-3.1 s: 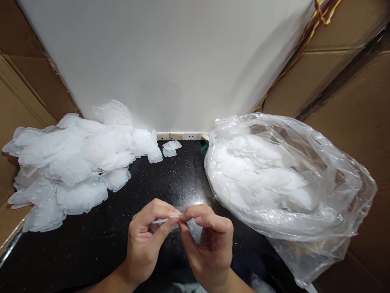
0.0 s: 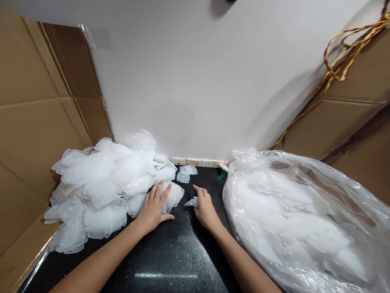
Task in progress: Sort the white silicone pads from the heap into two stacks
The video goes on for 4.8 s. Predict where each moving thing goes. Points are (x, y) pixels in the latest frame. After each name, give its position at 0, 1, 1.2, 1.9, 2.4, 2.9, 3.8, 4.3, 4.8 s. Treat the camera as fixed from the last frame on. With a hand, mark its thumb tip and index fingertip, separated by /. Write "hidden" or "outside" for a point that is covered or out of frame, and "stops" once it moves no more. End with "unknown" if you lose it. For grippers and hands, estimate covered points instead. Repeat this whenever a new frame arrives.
white silicone pad: (193, 202) (196, 222) (195, 224) (196, 224) (196, 226) (196, 226) (196, 244) stops
white silicone pad: hidden (172, 218) (174, 219) (172, 221) (173, 222) (173, 223) (170, 261) (167, 255) (167, 255)
left hand: (170, 214)/(171, 186) (182, 210)/(182, 214) (176, 203)/(182, 209) (170, 198)/(180, 208) (170, 198)/(179, 210) (170, 198)/(180, 210) (172, 264)/(183, 264) (163, 205)/(163, 193) (161, 201)/(166, 185)
right hand: (198, 207)/(191, 188) (197, 220)/(195, 212) (201, 212)/(197, 209) (204, 207)/(198, 208) (201, 218)/(198, 210) (202, 211)/(198, 209) (198, 215)/(196, 216) (178, 198)/(183, 198) (198, 210)/(197, 206)

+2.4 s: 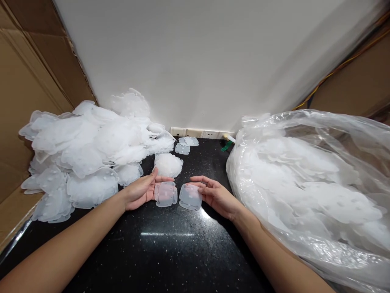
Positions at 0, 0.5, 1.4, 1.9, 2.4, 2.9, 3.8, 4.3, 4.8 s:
white silicone pad: (191, 196) (191, 197) (190, 213) stops
white silicone pad: (166, 194) (166, 194) (161, 230) (158, 223) stops
white silicone pad: hidden hidden hidden hidden (186, 184) (192, 181) (188, 185) (190, 186) (191, 220)
white silicone pad: hidden hidden hidden hidden hidden (161, 183) (166, 185) (166, 187) (166, 229)
left hand: (161, 168)/(172, 181) (161, 167)/(173, 181) (158, 237)/(172, 236) (154, 177)/(154, 164) (151, 172)/(157, 155) (163, 174)/(162, 170) (161, 165)/(166, 172) (165, 172)/(166, 174) (161, 212)/(170, 217)
right hand: (197, 188)/(193, 180) (198, 181)/(193, 179) (193, 184)/(190, 186) (171, 168)/(176, 168) (193, 180)/(192, 176) (202, 178)/(197, 176) (196, 178)/(199, 172) (199, 177)/(199, 172) (192, 195)/(189, 197)

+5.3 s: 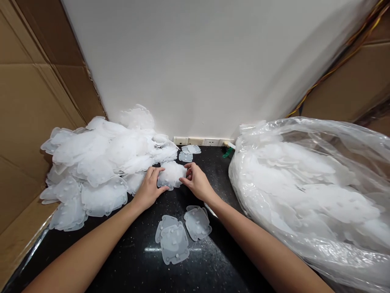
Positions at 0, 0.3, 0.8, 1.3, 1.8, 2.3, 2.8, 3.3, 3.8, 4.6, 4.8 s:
white silicone pad: hidden hidden (196, 182) (202, 187) (200, 190) (200, 191) (200, 191) (200, 222) stops
white silicone pad: hidden hidden (175, 195) (173, 190) (172, 191) (172, 193) (174, 195) (175, 233) stops
left hand: (166, 185)/(165, 170) (157, 180)/(164, 181) (169, 188)/(177, 185) (174, 184)/(171, 176) (174, 176)/(173, 180) (170, 172)/(173, 179) (174, 186)/(175, 182) (167, 182)/(167, 175) (161, 180)/(160, 171) (167, 172)/(164, 178) (175, 181)/(171, 185)
right hand: (180, 180)/(183, 169) (184, 168)/(187, 164) (202, 181)/(202, 182) (203, 185)/(205, 176) (207, 182)/(206, 176) (206, 178)/(206, 177) (205, 182)/(204, 179) (186, 184)/(186, 183) (171, 178)/(173, 177) (199, 177)/(197, 180) (198, 176)/(197, 181)

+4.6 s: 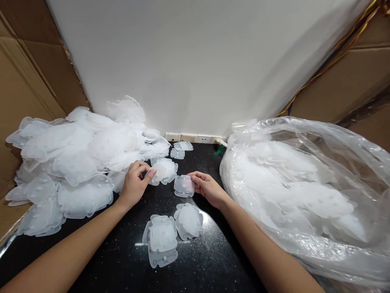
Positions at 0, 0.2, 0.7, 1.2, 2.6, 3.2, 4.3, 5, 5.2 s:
white silicone pad: (184, 186) (183, 187) (184, 189) (185, 189) (185, 190) (189, 222) stops
white silicone pad: hidden (158, 189) (160, 191) (161, 194) (164, 194) (163, 232) stops
left hand: (156, 171)/(153, 177) (164, 180)/(160, 185) (155, 168)/(165, 180) (159, 187)/(165, 192) (162, 188)/(160, 178) (155, 177)/(157, 172) (159, 173)/(158, 170) stops
right hand: (190, 175)/(188, 178) (189, 175)/(188, 179) (191, 176)/(187, 181) (189, 178)/(187, 181) (189, 180)/(190, 184) (170, 173)/(169, 170) (196, 166)/(188, 175) (195, 169)/(188, 177) (191, 174)/(189, 177)

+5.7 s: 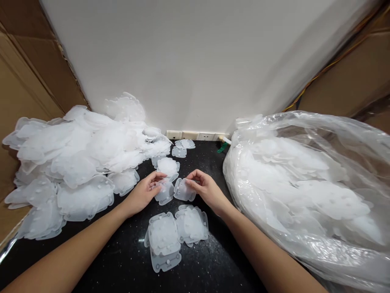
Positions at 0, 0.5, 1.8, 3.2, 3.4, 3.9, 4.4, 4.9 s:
white silicone pad: (185, 190) (237, 112) hidden hidden hidden hidden hidden hidden
white silicone pad: (164, 191) (162, 190) (161, 235) stops
white silicone pad: hidden hidden (173, 172) (187, 187) stops
left hand: (164, 187)/(167, 178) (154, 185)/(160, 175) (160, 181)/(163, 171) (160, 173)/(161, 174) (159, 172)/(162, 175) (163, 183)/(163, 176) (161, 185)/(164, 176) (161, 187)/(165, 175)
right hand: (183, 181)/(187, 183) (246, 112)/(248, 107) (179, 173)/(181, 171) (203, 169)/(192, 180) (197, 177)/(194, 180) (195, 179)/(195, 183) (194, 181)/(192, 184) (194, 181)/(192, 184)

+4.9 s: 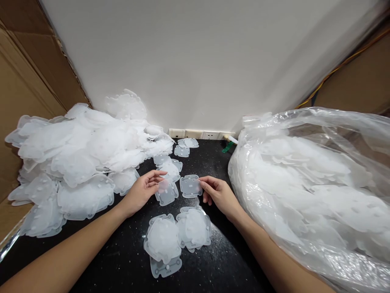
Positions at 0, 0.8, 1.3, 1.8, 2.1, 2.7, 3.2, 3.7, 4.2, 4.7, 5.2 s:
white silicone pad: (191, 186) (192, 196) (200, 233) stops
white silicone pad: (166, 191) (160, 190) (166, 187) (174, 186) (230, 131) hidden hidden hidden hidden hidden hidden
white silicone pad: hidden hidden hidden hidden hidden hidden (169, 185) (185, 184) (191, 184) (194, 184) (194, 184)
white silicone pad: hidden hidden hidden hidden hidden hidden (154, 168) (163, 189) (166, 184) stops
left hand: (163, 186)/(167, 175) (154, 180)/(161, 171) (158, 186)/(163, 172) (161, 186)/(168, 173) (161, 185)/(167, 176) (162, 188)/(162, 191) (160, 189)/(162, 177) (157, 185)/(158, 188) (165, 183)/(163, 172) (159, 169)/(162, 168) (163, 175)/(162, 169)
right hand: (198, 182)/(195, 184) (197, 186)/(197, 183) (190, 199)/(190, 201) (188, 198)/(180, 191) (236, 154)/(232, 129) (198, 142)/(196, 138) (160, 176)/(166, 172) (190, 179)/(189, 179) (195, 181)/(193, 177) (201, 175)/(197, 177) (202, 174)/(198, 178)

